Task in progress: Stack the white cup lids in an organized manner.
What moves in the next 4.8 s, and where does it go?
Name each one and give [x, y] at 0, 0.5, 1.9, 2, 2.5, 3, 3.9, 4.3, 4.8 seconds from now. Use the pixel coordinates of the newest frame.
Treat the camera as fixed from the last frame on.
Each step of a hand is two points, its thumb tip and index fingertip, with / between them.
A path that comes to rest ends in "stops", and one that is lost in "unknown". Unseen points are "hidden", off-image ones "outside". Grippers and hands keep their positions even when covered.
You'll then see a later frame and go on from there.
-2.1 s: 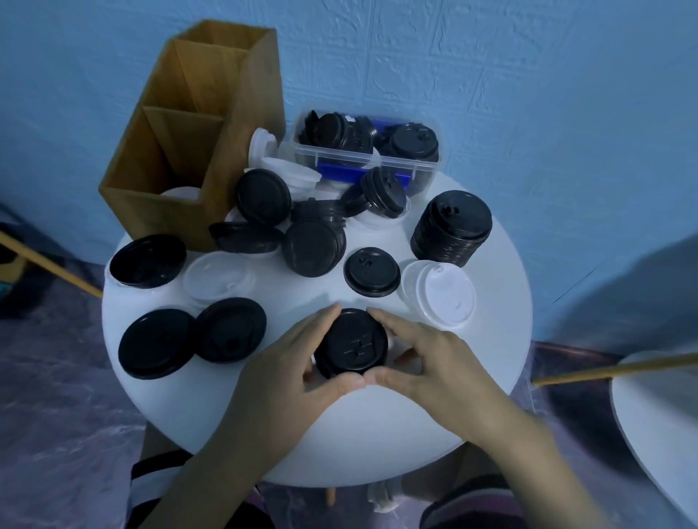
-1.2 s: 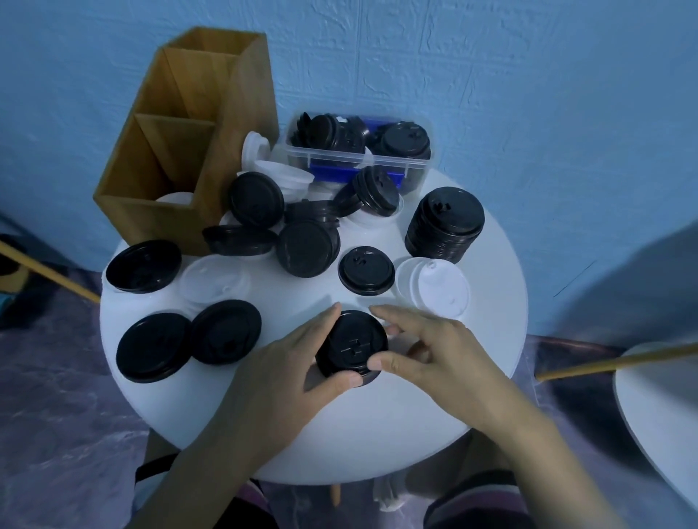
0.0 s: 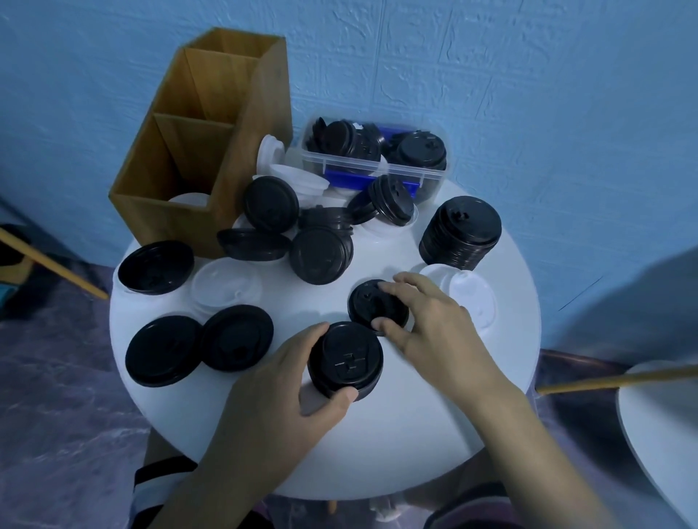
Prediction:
wide stack of black cup lids: [346, 360] [358, 366] [359, 366] [359, 366] [347, 353] [358, 372] [368, 374] [370, 376] [374, 375]
black cup lid: [377, 303] [377, 323] [335, 323] [335, 320] [388, 342] [394, 345] [373, 367] stops
left hand: [350, 400]/[335, 331] [366, 389]/[354, 320] [327, 354]/[314, 301] [325, 348]/[314, 293] [352, 377]/[339, 295] [372, 406]/[356, 323] [377, 418]/[361, 332] [375, 401]/[353, 328] [358, 383]/[350, 328]
right hand: [376, 317]/[375, 283] [375, 352]/[374, 302] [395, 317]/[397, 282] [403, 312]/[396, 282] [391, 374]/[381, 323] [393, 370]/[393, 323] [371, 402]/[363, 332] [371, 404]/[364, 333] [371, 410]/[380, 323]

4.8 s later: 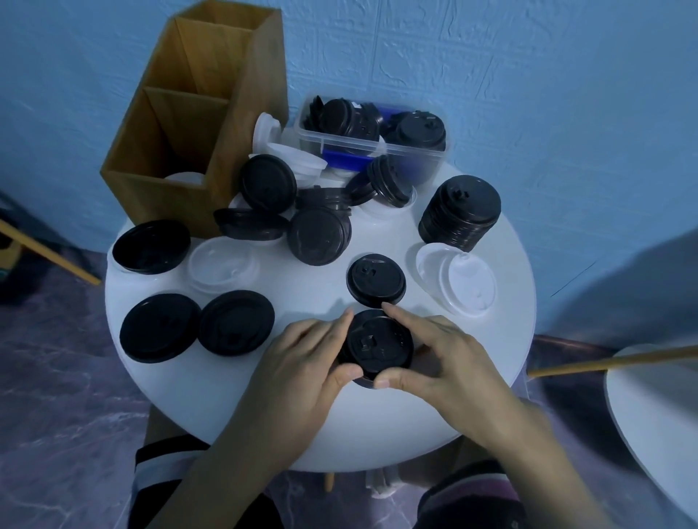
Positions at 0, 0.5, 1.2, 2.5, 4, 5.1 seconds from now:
wide stack of black cup lids: [374, 352] [359, 350] [355, 353] [372, 347] [358, 338] [361, 352]
black cup lid: [376, 341] [360, 340] [356, 347] hidden hidden hidden
black cup lid: [376, 280] [376, 280] [386, 308] [379, 337] [358, 325] hidden
black cup lid: [316, 237] [316, 237] [316, 237] [316, 237] [316, 237] [373, 320]
left hand: [358, 360]/[349, 308] [361, 369]/[351, 307] [367, 391]/[353, 317] [384, 384]/[360, 318] [363, 359]/[343, 294] [368, 364]/[353, 305]
right hand: [371, 385]/[380, 302] [400, 295]/[389, 269] [389, 332]/[391, 290] [375, 369]/[372, 297] [375, 324]/[363, 290] [400, 308]/[395, 286]

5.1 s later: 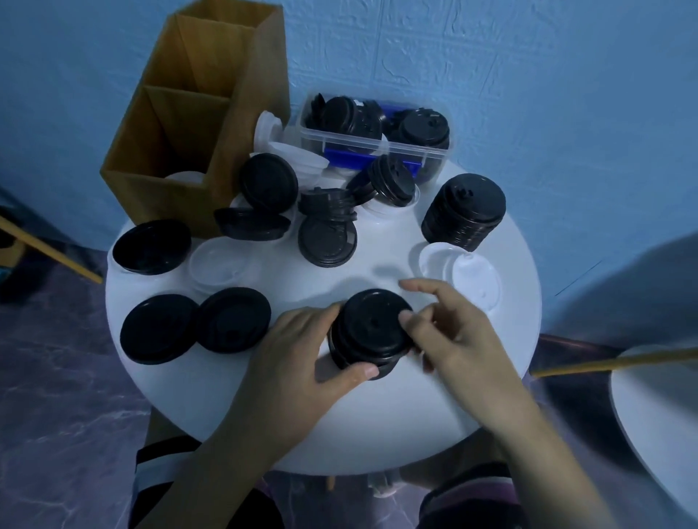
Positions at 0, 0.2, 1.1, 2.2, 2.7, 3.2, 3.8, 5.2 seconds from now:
wide stack of black cup lids: [363, 356] [365, 350] [368, 348] [368, 348] [368, 348] [371, 346] [365, 333] [353, 335]
black cup lid: [375, 324] [373, 334] [380, 338] [373, 340] [372, 341] [373, 338] [366, 322] [353, 325]
left hand: [370, 368]/[355, 308] [373, 372]/[353, 296] [376, 389]/[351, 301] [378, 386]/[357, 309] [380, 382]/[347, 296] [378, 378]/[352, 299] [362, 356]/[346, 287] [356, 358]/[348, 296]
right hand: [403, 312]/[398, 289] [400, 332]/[388, 304] [374, 369]/[373, 300] [368, 363]/[352, 291] [369, 363]/[354, 294] [360, 362]/[369, 305] [377, 355]/[382, 295] [345, 244]/[362, 235]

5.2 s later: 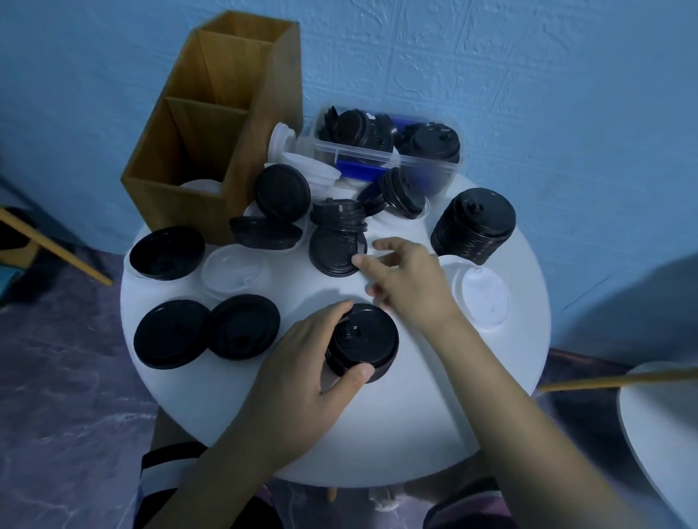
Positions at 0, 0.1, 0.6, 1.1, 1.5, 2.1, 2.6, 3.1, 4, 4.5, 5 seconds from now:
wide stack of black cup lids: [362, 345] [361, 345] [361, 346] [363, 349] [365, 349] [365, 349] [369, 352] [368, 351] [379, 366] [380, 358] [383, 362]
black cup lid: [363, 335] [363, 334] [362, 336] [364, 339] [366, 340] [366, 340] [370, 342] [370, 341] [379, 358] hidden hidden
black cup lid: [337, 251] [336, 249] [350, 258] [398, 281] [376, 277] [357, 282] [363, 274] [369, 270] [397, 314] [386, 349] [389, 354]
left hand: [365, 368]/[358, 305] [366, 369]/[359, 307] [366, 370]/[354, 306] [367, 374]/[352, 314] [369, 375]/[355, 316] [371, 377]/[354, 316] [371, 381]/[361, 323] [373, 380]/[362, 318] [388, 373]/[384, 320] [393, 396]/[367, 308] [391, 402]/[371, 318]
right hand: [355, 254]/[371, 245] [349, 243]/[369, 238] [369, 252]/[378, 243] [418, 270]/[406, 254] [413, 268]/[395, 246] [332, 286]/[380, 281] [354, 294]/[363, 237] [354, 290]/[367, 256] [394, 345]/[390, 274] [380, 370]/[376, 294] [388, 383]/[378, 313]

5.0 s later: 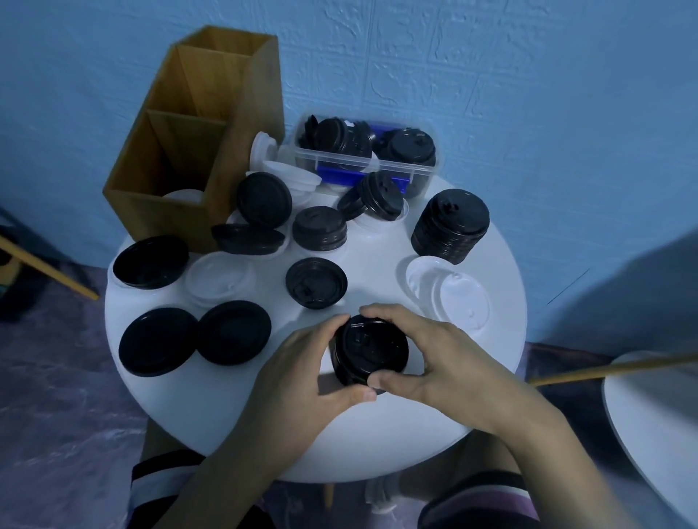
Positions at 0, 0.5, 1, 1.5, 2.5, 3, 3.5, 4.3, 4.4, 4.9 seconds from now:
wide stack of black cup lids: [366, 358] [368, 356] [369, 355] [352, 359] [350, 361] [352, 357] stops
black cup lid: [371, 349] [372, 348] [370, 346] [354, 349] [352, 349] [351, 349] hidden hidden hidden hidden
black cup lid: [316, 282] [316, 282] [316, 282] [316, 282] [366, 323] [387, 317] [358, 349] stops
left hand: [376, 396]/[354, 316] [370, 401]/[356, 323] [361, 380]/[355, 308] [351, 390]/[342, 320] [350, 377]/[342, 310] [355, 390]/[339, 314] [362, 401]/[348, 324] stops
right hand: [371, 377]/[360, 311] [376, 383]/[368, 306] [374, 382]/[370, 317] [369, 345]/[355, 306] [381, 302]/[373, 286] [384, 345]/[387, 279] [367, 381]/[347, 305] [354, 384]/[343, 305] [359, 385]/[341, 310] [353, 387]/[346, 313]

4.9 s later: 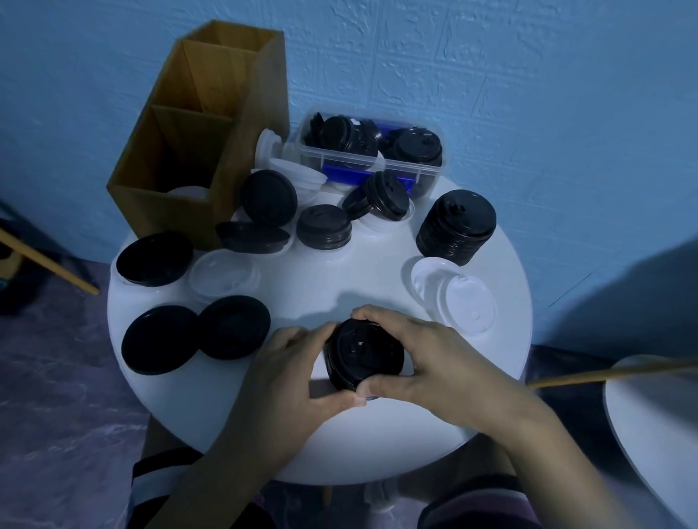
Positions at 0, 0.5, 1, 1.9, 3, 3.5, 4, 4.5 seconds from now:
wide stack of black cup lids: [361, 361] [362, 350] [358, 343] [358, 337] [359, 342] stops
black cup lid: [365, 351] [365, 338] [359, 331] [359, 328] [360, 332] hidden hidden hidden
black cup lid: [389, 194] [389, 194] [389, 194] [373, 212] [387, 253] [368, 330] stops
small bunch of black cup lids: [363, 201] [363, 201] [363, 201] [358, 226] [378, 274] stops
left hand: [367, 408]/[349, 328] [358, 379]/[336, 298] [355, 382]/[334, 302] [361, 388]/[340, 298] [359, 388]/[339, 302] [363, 391]/[346, 306] [366, 384]/[350, 307] [367, 381]/[350, 314]
right hand: [358, 390]/[351, 315] [352, 374]/[358, 297] [362, 330]/[356, 282] [386, 233]/[382, 207] [376, 269]/[391, 229] [351, 358]/[368, 297] [364, 363]/[364, 288] [358, 367]/[359, 290]

